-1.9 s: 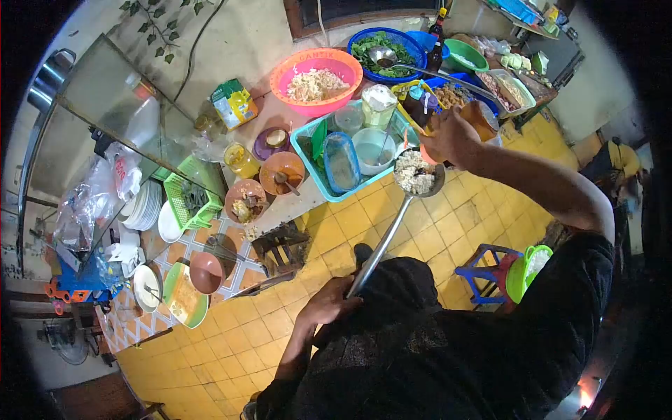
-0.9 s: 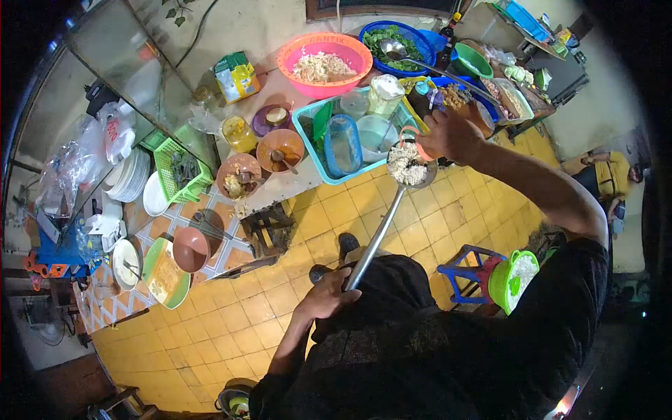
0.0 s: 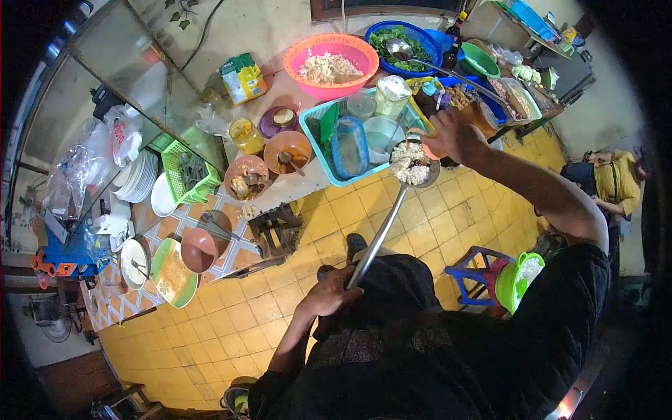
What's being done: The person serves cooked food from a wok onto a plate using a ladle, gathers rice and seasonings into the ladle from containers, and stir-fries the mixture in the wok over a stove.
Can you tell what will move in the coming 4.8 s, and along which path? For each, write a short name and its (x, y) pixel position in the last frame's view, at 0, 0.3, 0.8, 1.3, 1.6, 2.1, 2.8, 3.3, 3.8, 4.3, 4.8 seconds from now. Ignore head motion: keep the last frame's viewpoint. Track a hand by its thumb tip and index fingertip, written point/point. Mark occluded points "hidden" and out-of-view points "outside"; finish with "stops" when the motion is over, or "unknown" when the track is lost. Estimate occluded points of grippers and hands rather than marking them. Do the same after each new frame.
long steel ladle: (401, 194) (403, 194) (403, 194) (408, 196) (416, 206) (410, 216) (400, 186) (389, 185) (339, 144) (394, 117) (524, 287)
sauce squeeze bottle with orange cap: (465, 127) (467, 126) (467, 126) (474, 128) (483, 139) (474, 145) (456, 109) (454, 132) (453, 117) (464, 110) (464, 110)
left hand: (362, 293)/(357, 275) (362, 292)/(357, 274) (363, 291)/(356, 277) (368, 293)/(362, 276) (370, 300)/(362, 286) (364, 306)/(360, 288) (362, 287)/(361, 270) (360, 288)/(356, 279) (346, 254)/(341, 248) (404, 211)/(389, 207) (486, 283)/(481, 279)
right hand: (438, 144)/(433, 140) (439, 147)/(436, 144) (441, 146)/(439, 140) (452, 149)/(443, 141) (451, 156)/(452, 150) (447, 166)/(448, 164) (433, 132)/(430, 128) (449, 152)/(436, 115) (437, 121)/(458, 108) (459, 157)/(469, 146) (483, 303)/(478, 298)

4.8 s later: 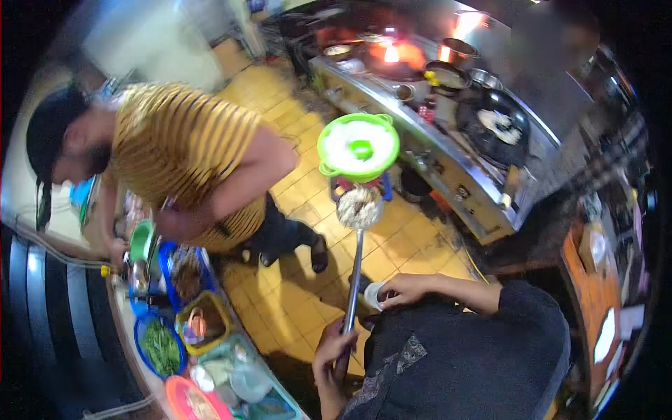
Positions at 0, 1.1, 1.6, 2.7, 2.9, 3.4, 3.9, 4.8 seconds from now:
long steel ladle: (359, 244) (523, 130) (510, 114) (522, 122) (523, 123) (529, 124) (522, 110) (515, 122)
left hand: (359, 331)/(356, 328) (456, 153)/(457, 160) (498, 137)/(499, 144) (496, 132)/(494, 136) (490, 138)/(487, 144) (485, 136)/(482, 142) (500, 133)/(499, 135) (493, 141)/(493, 146)
right hand: (384, 310)/(380, 303) (511, 163)/(517, 161) (515, 145)/(517, 146) (528, 148)/(527, 152) (531, 146)/(532, 152) (530, 148)/(535, 149) (546, 153)/(543, 144) (523, 163)/(526, 152)

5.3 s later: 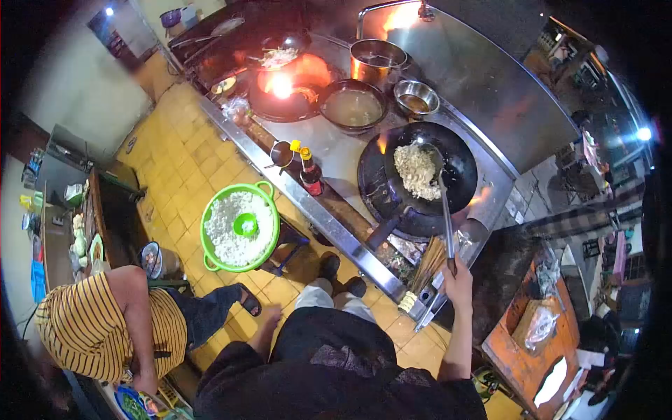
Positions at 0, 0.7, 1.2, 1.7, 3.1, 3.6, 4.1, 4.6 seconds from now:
long steel ladle: (443, 194) (442, 211) (438, 198) hidden hidden hidden hidden (437, 208)
left hand: (283, 305)/(285, 308) (286, 309)/(289, 310) (289, 367)/(291, 370) (303, 386)/(309, 384) (247, 356)/(251, 354) (198, 363)/(201, 361) (190, 301)/(194, 300) (191, 305)/(195, 302)
right hand: (445, 268)/(454, 255) (432, 248)/(441, 239) (409, 227)/(415, 217) (219, 318)/(208, 321) (108, 300)/(106, 299) (107, 286)/(99, 288) (104, 283)/(104, 289) (109, 280)/(108, 280)

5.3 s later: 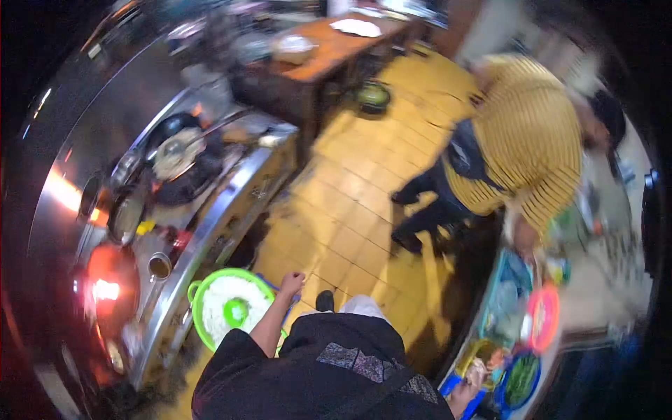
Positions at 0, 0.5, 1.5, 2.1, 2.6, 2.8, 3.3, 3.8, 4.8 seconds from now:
long steel ladle: (208, 131) (208, 131) (180, 129) (188, 128) (193, 124) (191, 122) (187, 145) (188, 127) (183, 131)
large black wok: (178, 150) (178, 150) (174, 147) (169, 141) (174, 139) (172, 139) (167, 144) (167, 126) (166, 132)
handful of shredded chicken: (475, 376) (214, 116) hidden hidden hidden hidden hidden hidden hidden
left hand: (303, 275)/(303, 277) (255, 279)/(256, 278) (212, 173)/(216, 179) (192, 126)/(194, 129) (207, 143)/(210, 145) (211, 149)/(214, 151) (203, 149)/(205, 151) (212, 127)/(215, 129) (198, 129)/(202, 131)
right hand: (470, 372)/(477, 364) (218, 112)/(211, 105) (215, 112)/(211, 109) (225, 99)/(219, 99) (232, 103)/(231, 101) (220, 103)/(223, 105) (215, 129)/(217, 130) (230, 97)/(218, 99) (215, 103)/(210, 104)

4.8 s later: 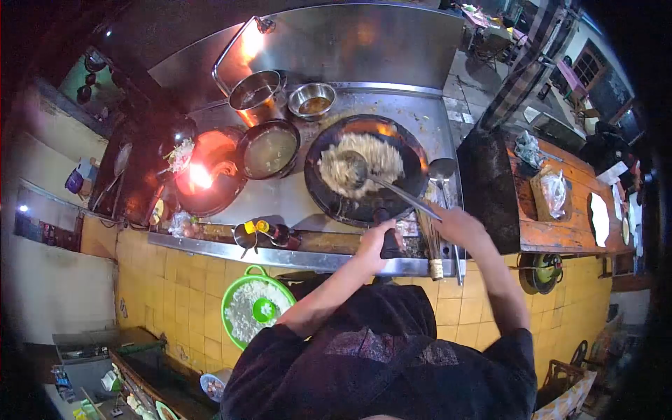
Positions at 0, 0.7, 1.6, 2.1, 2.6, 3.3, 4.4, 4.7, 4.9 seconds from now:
long steel ladle: (383, 183) (401, 175) (388, 184) (381, 170) (371, 152) (395, 189) (391, 197) (401, 176) (388, 178)
large black wok: (364, 168) (360, 168) (328, 145) (328, 145) (328, 145) (328, 145) (371, 180) (366, 173) (362, 163)
left hand: (393, 220)/(393, 229) (386, 249)/(387, 260) (434, 353)/(451, 327) (379, 208)/(399, 194) (365, 179)/(391, 191) (368, 268)/(380, 243) (400, 270)/(401, 276) (390, 259)/(388, 266) (375, 237)/(376, 240)
right hand: (437, 220)/(433, 207) (449, 229)/(443, 211) (406, 230)/(405, 225) (407, 232)/(408, 226) (406, 234)/(404, 227) (448, 229)/(437, 206) (451, 248)/(439, 227) (457, 226)/(451, 208) (418, 218)/(418, 209)

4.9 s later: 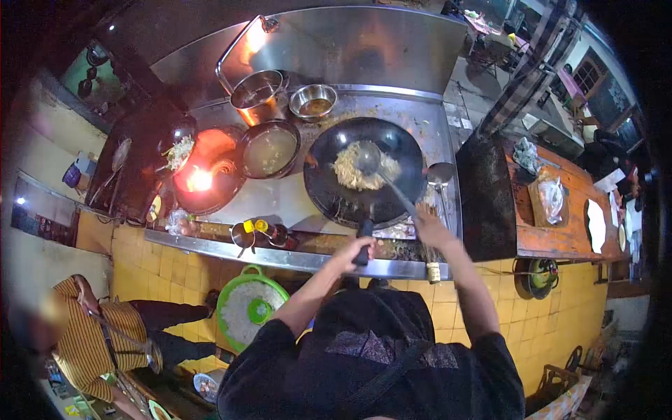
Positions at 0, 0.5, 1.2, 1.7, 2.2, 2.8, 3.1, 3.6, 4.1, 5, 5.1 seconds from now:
long steel ladle: (388, 181) (378, 183) (405, 191) (405, 175) (381, 170) (393, 200) (409, 174) (400, 170) (383, 184) (407, 205) (405, 203)
large black wok: (364, 165) (358, 163) (383, 166) (363, 154) (357, 160) (369, 176) (382, 170) (363, 156) (363, 152) (417, 176) (407, 175)
left hand: (374, 239)/(375, 242) (385, 229)/(384, 236) (382, 236)/(381, 244) (374, 232)/(372, 237) (383, 226)/(382, 230) (393, 249)/(391, 258) (389, 264)/(387, 274) (372, 231)/(372, 236) (372, 231)/(370, 236) (380, 229)/(379, 237) (377, 235)/(374, 243)
right hand: (417, 221)/(417, 212) (421, 218)/(419, 204) (451, 244)/(441, 222) (439, 204)/(443, 205) (412, 204)/(415, 198) (449, 248)/(438, 228) (460, 238)/(456, 213) (427, 231)/(430, 208) (419, 230)/(423, 214) (451, 252)/(448, 239) (449, 253)/(445, 239)

